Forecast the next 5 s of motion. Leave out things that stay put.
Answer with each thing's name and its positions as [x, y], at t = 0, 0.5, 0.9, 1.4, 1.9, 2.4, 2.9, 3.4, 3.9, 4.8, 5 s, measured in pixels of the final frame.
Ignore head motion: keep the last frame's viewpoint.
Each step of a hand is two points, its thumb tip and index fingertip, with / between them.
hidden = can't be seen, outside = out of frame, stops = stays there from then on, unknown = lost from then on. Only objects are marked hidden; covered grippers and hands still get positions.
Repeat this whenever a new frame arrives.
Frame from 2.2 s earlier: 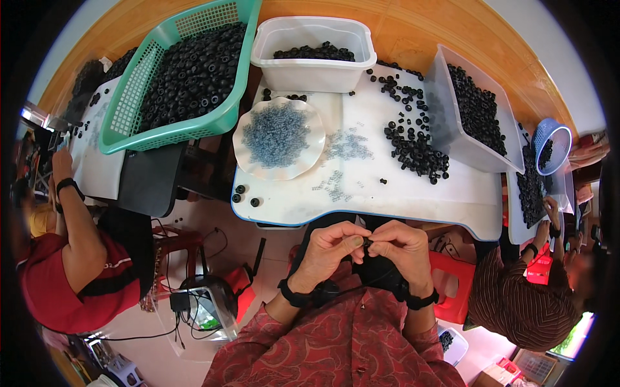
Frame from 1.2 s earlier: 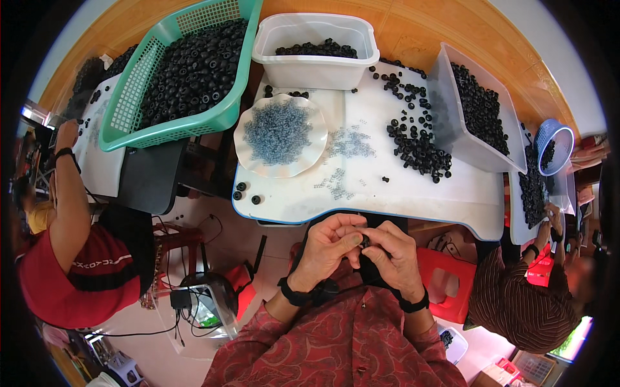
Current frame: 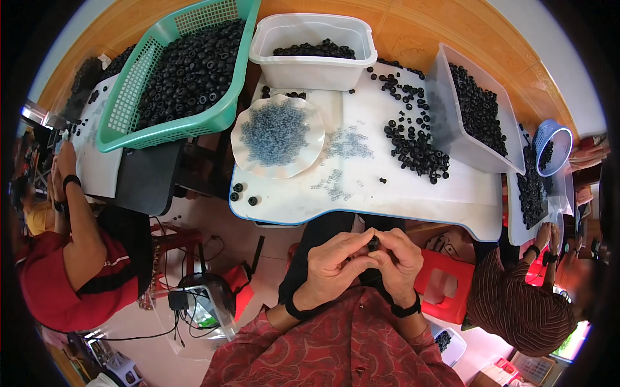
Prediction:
black plastic wheel: [373, 243] [372, 243] [368, 239] [365, 237] [371, 239] [372, 240] [378, 241] [378, 242] [378, 240] [370, 216] [368, 210]
left hand: [369, 257]/[373, 232] [364, 248]/[372, 232] [361, 245]/[366, 232] [359, 243]/[363, 231] [369, 256]/[371, 231] [371, 255]/[376, 229] [376, 256]/[380, 225] [371, 248]/[381, 233] [368, 244]/[376, 232] [371, 234]/[378, 226] [360, 205]/[367, 202]
right hand: [367, 254]/[374, 230] [365, 255]/[373, 231] [363, 253]/[367, 227] [362, 251]/[364, 224] [368, 250]/[372, 227] [372, 249]/[373, 231] [377, 251]/[379, 230] [382, 250]/[379, 228] [389, 246]/[379, 228] [387, 239]/[381, 223] [391, 236]/[384, 223]

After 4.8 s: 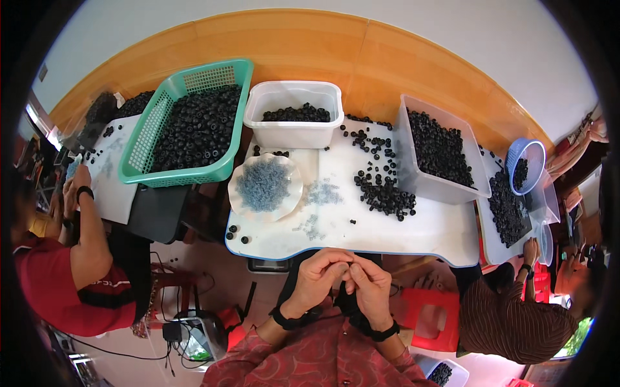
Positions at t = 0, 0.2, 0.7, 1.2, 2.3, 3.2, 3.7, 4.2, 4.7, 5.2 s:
black plastic wheel: hidden hidden hidden hidden [383, 220] [337, 244] [317, 245] [316, 240] [322, 245] [330, 246]
left hand: [342, 264]/[348, 257] [332, 241]/[338, 238] [312, 120]/[324, 125] [322, 226]/[330, 226] [328, 246]/[334, 244] [329, 243]/[334, 237] [310, 243]/[317, 238] [313, 244]/[317, 232] [318, 248]/[320, 236] [325, 250]/[329, 238]
right hand: [356, 267]/[350, 255] [360, 264]/[353, 254] [363, 262]/[357, 256] [379, 254]/[376, 248] [383, 226]/[388, 219] [337, 249]/[339, 239] [346, 221]/[345, 215] [338, 227]/[338, 221] [338, 235]/[338, 227] [339, 244]/[339, 237]

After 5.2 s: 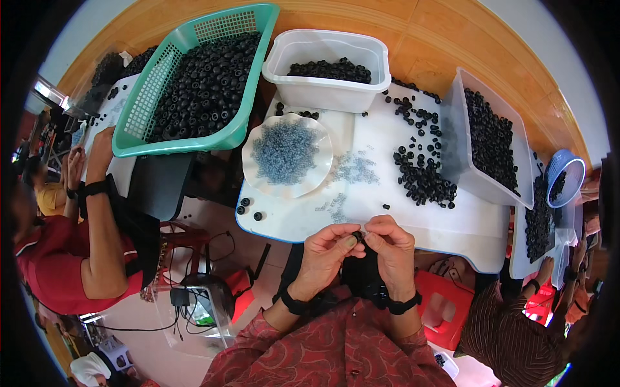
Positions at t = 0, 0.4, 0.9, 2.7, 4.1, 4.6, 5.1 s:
small black plastic plug: [387, 206] [387, 206] [387, 206] [369, 229] [367, 233] stops

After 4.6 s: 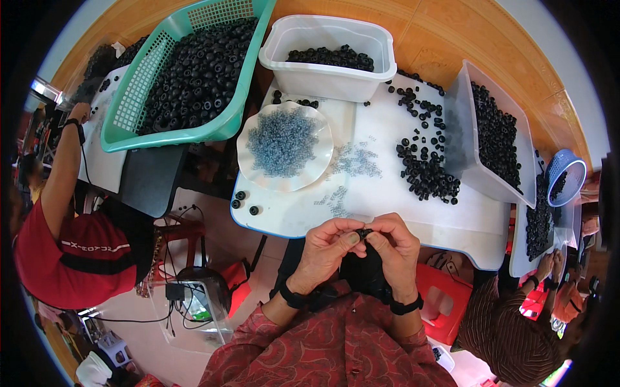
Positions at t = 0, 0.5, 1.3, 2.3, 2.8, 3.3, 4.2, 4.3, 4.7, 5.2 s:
black plastic wheel: [360, 233] [361, 234] [362, 240] [367, 241] [366, 243] [362, 247] stops
left hand: [353, 237]/[360, 224] [354, 238]/[360, 225] [355, 243]/[358, 234] [360, 241]/[360, 234] [365, 258]/[369, 225] [359, 262]/[368, 230] [358, 244]/[362, 224] [358, 244]/[362, 224] [356, 245]/[361, 223] [358, 261]/[364, 228]
right hand: [371, 234]/[370, 227] [370, 236]/[370, 228] [369, 244]/[370, 232] [365, 241]/[368, 229] [365, 244]/[370, 232] [363, 248]/[366, 236] stops

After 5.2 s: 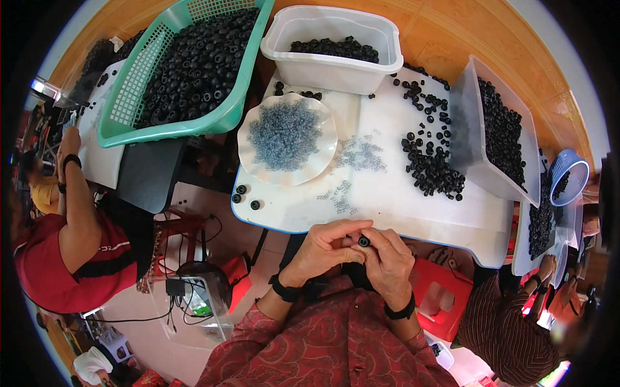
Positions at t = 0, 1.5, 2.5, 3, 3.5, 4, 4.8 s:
left hand: [361, 258]/[369, 224] [360, 239]/[368, 230] [359, 242]/[364, 230] [358, 242]/[363, 230] [361, 246]/[365, 232] [362, 250]/[364, 239] [360, 239]/[359, 229]

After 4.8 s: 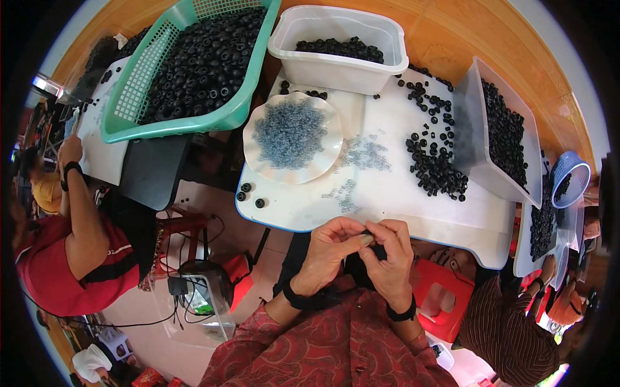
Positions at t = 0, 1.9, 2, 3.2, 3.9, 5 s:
left hand: [364, 238]/[363, 228] [367, 248]/[373, 220] [367, 247]/[373, 220] [362, 236]/[367, 227] [365, 244]/[371, 233] [361, 250]/[367, 236]
right hand: [364, 243]/[370, 223] [369, 239]/[374, 224] [369, 239]/[375, 223] [367, 242]/[369, 221] [377, 242]/[378, 230] [375, 247]/[377, 238]

